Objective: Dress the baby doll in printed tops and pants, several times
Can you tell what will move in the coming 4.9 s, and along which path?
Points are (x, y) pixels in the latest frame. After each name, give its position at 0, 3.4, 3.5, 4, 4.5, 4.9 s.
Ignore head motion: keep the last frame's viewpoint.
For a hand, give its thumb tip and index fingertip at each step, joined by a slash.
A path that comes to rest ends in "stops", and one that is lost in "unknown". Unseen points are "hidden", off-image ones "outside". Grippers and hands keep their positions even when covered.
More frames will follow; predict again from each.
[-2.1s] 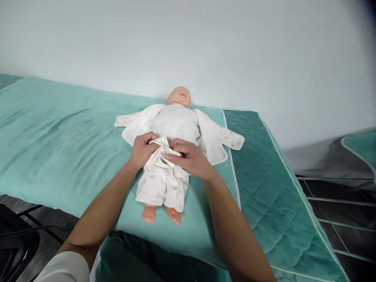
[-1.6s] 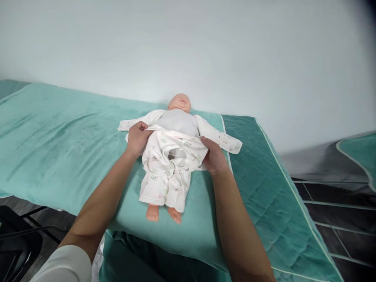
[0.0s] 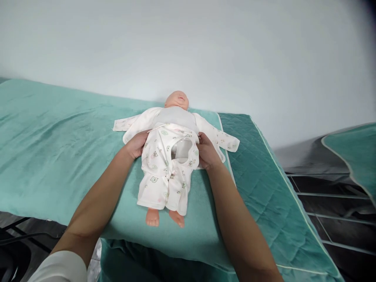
left hand: (159, 133)/(163, 133) (161, 130)/(165, 130) (162, 131)/(164, 128) (163, 130)/(166, 129) (160, 129)/(162, 132) (153, 131)/(153, 123)
right hand: (189, 143)/(195, 137) (184, 135)/(184, 127) (184, 136)/(183, 127) (186, 134)/(184, 129) (188, 137)/(185, 134) (195, 132)/(195, 132)

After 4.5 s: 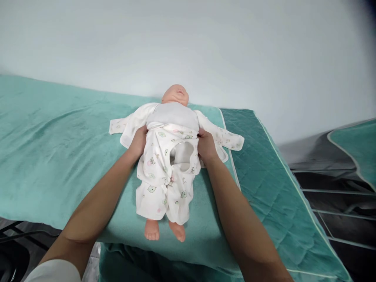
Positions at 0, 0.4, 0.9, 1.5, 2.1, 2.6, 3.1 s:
white printed baby pants: (167, 171) (168, 171) (167, 171) (166, 172) (165, 165) (166, 164) (169, 163)
left hand: (158, 127)/(161, 130) (151, 129)/(150, 120) (156, 125)/(161, 127) (162, 128)/(159, 130) (156, 112)/(153, 113) (150, 112)/(148, 113) (155, 109)/(154, 109)
right hand: (189, 135)/(185, 131) (196, 129)/(196, 130) (184, 142)/(188, 137) (183, 134)/(187, 134) (176, 110)/(182, 112) (181, 116)/(185, 121) (183, 111)/(185, 113)

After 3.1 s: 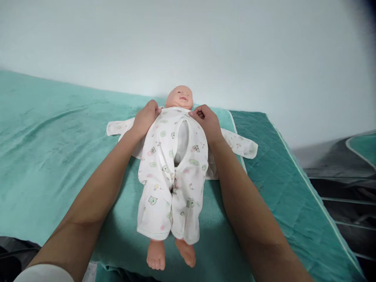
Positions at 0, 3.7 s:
left hand: (159, 110)/(158, 111) (155, 130)/(158, 134)
right hand: (191, 113)/(193, 116) (198, 137)/(194, 136)

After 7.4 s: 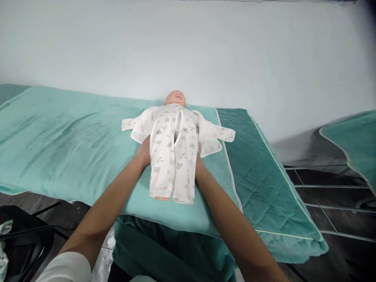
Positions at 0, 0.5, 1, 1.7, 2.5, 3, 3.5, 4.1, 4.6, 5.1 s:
white printed baby pants: (173, 154) (173, 156) (173, 157) (173, 166) stops
white printed baby top: (205, 132) (205, 132) (205, 132) (197, 134) (170, 126) (177, 131) stops
left hand: (164, 144)/(163, 137) (148, 158)/(151, 161) (145, 159)/(150, 163) (137, 139)/(134, 141) (179, 148)/(179, 150) (173, 108)/(175, 107) (175, 107)/(175, 110) (177, 105)/(178, 106) (174, 106)/(175, 107) (175, 110)/(174, 111)

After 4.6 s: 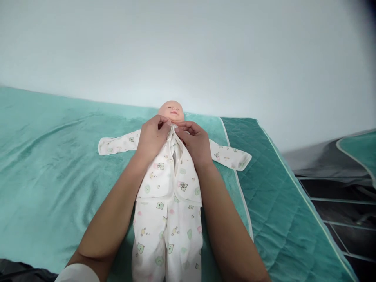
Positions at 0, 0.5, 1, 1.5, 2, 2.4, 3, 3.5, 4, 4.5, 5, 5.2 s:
left hand: (169, 124)/(171, 126) (170, 129)/(170, 130) (170, 129)/(171, 128) (168, 129)/(169, 131) (171, 126)/(169, 133) (168, 130)/(168, 133) (166, 130)/(173, 128) (163, 140)/(166, 141) (169, 145)/(168, 147) (171, 144)/(172, 147) (171, 146)/(172, 147) (173, 146)/(173, 145)
right hand: (176, 129)/(177, 126) (176, 130)/(176, 128) (174, 130)/(175, 131) (176, 130)/(175, 129) (174, 133)/(174, 130) (174, 134)/(173, 130) (185, 136)/(172, 134) (177, 150)/(177, 150) (180, 147)/(180, 150) (178, 148)/(177, 145) (170, 154)/(174, 147) (170, 154)/(174, 147)

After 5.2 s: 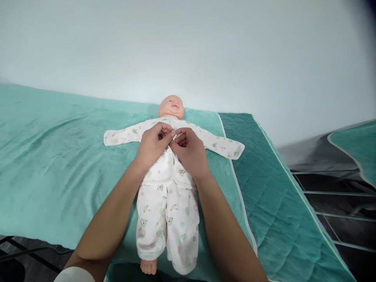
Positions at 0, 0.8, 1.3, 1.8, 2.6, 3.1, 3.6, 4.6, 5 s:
left hand: (174, 134)/(173, 133) (172, 152)/(169, 152) (173, 149)/(167, 152) (174, 149)/(169, 148) (171, 152)/(172, 148) (168, 157)/(170, 156) (156, 127)/(158, 129) unknown
right hand: (170, 141)/(174, 135) (177, 158)/(183, 164) (176, 146)/(179, 154) (173, 144)/(174, 155) (173, 141)/(178, 151) (172, 149)/(176, 150) (199, 131)/(199, 140) (230, 152)/(237, 149) (239, 146)/(242, 143)

